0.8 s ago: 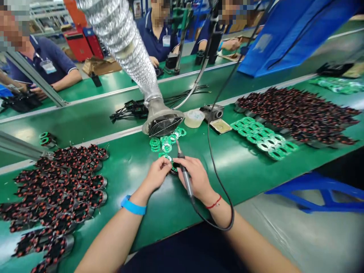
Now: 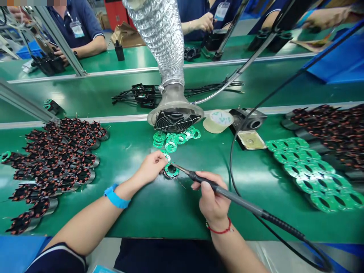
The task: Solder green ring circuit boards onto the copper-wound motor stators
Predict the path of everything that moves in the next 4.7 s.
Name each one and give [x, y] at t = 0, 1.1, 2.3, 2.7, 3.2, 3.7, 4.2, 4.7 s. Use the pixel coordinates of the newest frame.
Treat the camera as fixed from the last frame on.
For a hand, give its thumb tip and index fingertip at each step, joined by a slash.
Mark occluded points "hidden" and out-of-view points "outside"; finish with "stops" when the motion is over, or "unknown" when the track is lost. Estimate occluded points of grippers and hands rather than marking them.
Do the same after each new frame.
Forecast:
soldering iron: [222, 191] [203, 181] [204, 187] [219, 191] [216, 187] [196, 179] [190, 189] [197, 190]
copper-wound stator with green ring board: [171, 171] [183, 169] [173, 174] [175, 174] [175, 173] [177, 171] [175, 174] [174, 173]
left hand: [168, 160]/[165, 162] [176, 180]/[174, 171] [168, 167]/[167, 169] [167, 167]/[166, 169] [166, 167]/[165, 170] [171, 179]/[169, 176] [171, 172]/[169, 174] [169, 164]/[167, 167]
right hand: [202, 180]/[196, 173] [178, 175]/[191, 160] [189, 179]/[189, 166] [205, 184]/[197, 177] [199, 179]/[199, 165] [177, 177]/[185, 159] [175, 183]/[176, 167] [184, 178]/[184, 163]

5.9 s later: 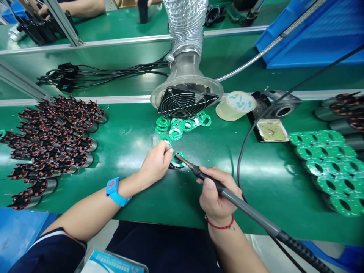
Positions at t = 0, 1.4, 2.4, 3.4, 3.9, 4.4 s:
soldering iron: [225, 193] [190, 174] [180, 169] [228, 128] [237, 125] [240, 131]
copper-wound stator with green ring board: [177, 160] [178, 158] [183, 160] [151, 126] hidden hidden
left hand: [170, 150]/[168, 154] [177, 165]/[178, 147] [178, 165]/[173, 145] [151, 128]/[137, 112] unknown
right hand: [203, 179]/[200, 170] [181, 161]/[180, 152] [172, 161]/[180, 146] [225, 122]/[228, 110] [237, 119]/[239, 106] [243, 118]/[242, 107]

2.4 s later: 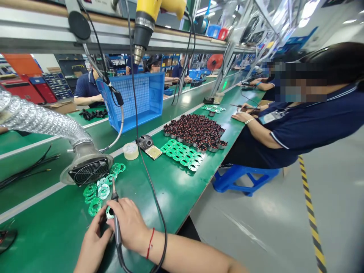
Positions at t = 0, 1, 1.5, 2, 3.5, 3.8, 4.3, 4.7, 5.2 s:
soldering iron: [117, 224] [134, 169] [133, 166] [135, 168] [98, 217] [113, 216] [140, 198] stops
copper-wound stator with green ring board: [110, 214] [67, 208] hidden hidden outside stops
copper-wound stator: hidden hidden hidden hidden [75, 238] [84, 231] [99, 231] [101, 229] [102, 229]
green ring circuit board: hidden hidden hidden hidden hidden [108, 215] [115, 213] stops
left hand: [113, 221]/[108, 205] [73, 208]/[56, 202] unknown
right hand: [106, 222]/[107, 204] [129, 167]/[127, 160] [129, 163]/[126, 157] [130, 163]/[127, 158] [95, 217]/[87, 216] [112, 220]/[100, 221] [127, 204]/[123, 199] [126, 209]/[125, 210] [127, 207]/[125, 209]

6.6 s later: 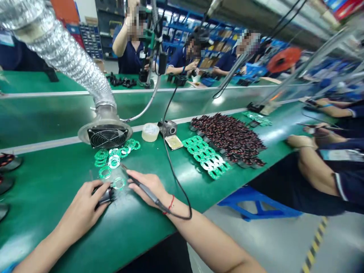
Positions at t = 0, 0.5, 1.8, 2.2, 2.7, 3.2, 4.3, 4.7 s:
soldering iron: [147, 191] [128, 192] [140, 200] [138, 192] [122, 188] [125, 198] [134, 186] [132, 190]
copper-wound stator: [106, 196] [99, 197] [119, 199] [117, 198] [114, 189] [116, 191] [120, 186] [119, 187]
left hand: [106, 197]/[110, 184] [109, 198]/[102, 186] [108, 195]/[109, 200] [111, 204]/[113, 194] [115, 194]/[119, 183] [113, 197]/[119, 182] unknown
right hand: [129, 185]/[125, 173] [117, 191]/[116, 176] [122, 207]/[127, 183] [122, 204]/[126, 177] [117, 189]/[109, 177] [118, 192]/[116, 177] [131, 195]/[124, 172] [130, 197]/[123, 179]

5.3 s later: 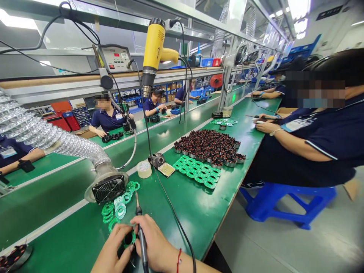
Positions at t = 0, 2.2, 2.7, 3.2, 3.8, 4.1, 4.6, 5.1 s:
soldering iron: [142, 239] [129, 226] [138, 243] [155, 221] [153, 225] [144, 236] [144, 233] [143, 238]
green ring circuit board: [133, 237] [124, 235] [129, 235] [130, 237] [130, 236] [128, 237] [129, 231] [127, 236]
right hand: [143, 245]/[130, 225] [118, 252]/[119, 223] [127, 247]/[118, 234] [142, 224]/[137, 217] [143, 230]/[138, 228] [135, 239]/[126, 222] [134, 238]/[129, 218] [133, 244]/[124, 227]

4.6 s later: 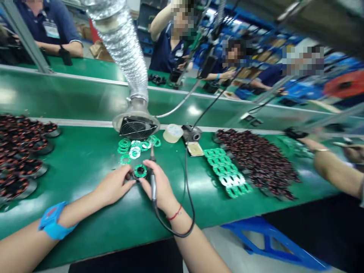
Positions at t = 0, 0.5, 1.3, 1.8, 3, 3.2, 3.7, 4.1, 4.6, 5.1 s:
soldering iron: [153, 182] [151, 184] [150, 189] [170, 190] [147, 187] [146, 187] [154, 190] [173, 188] [173, 190] [171, 190]
copper-wound stator: [138, 172] [136, 176] [134, 178] [136, 178] [137, 176] stops
left hand: [135, 180]/[134, 178] [131, 170]/[128, 176] [133, 170]/[130, 173] [133, 168]/[131, 171] [135, 171]/[131, 175] [138, 171]/[133, 175] [133, 170]/[131, 173] [133, 171]/[131, 174] stops
right hand: [143, 178]/[146, 162] [140, 182]/[139, 166] [140, 182]/[136, 171] [155, 183]/[151, 177] [138, 183]/[138, 165] [136, 185]/[134, 167] [145, 179]/[140, 168] [158, 181]/[156, 172] [159, 183]/[154, 175] [157, 184]/[152, 178]

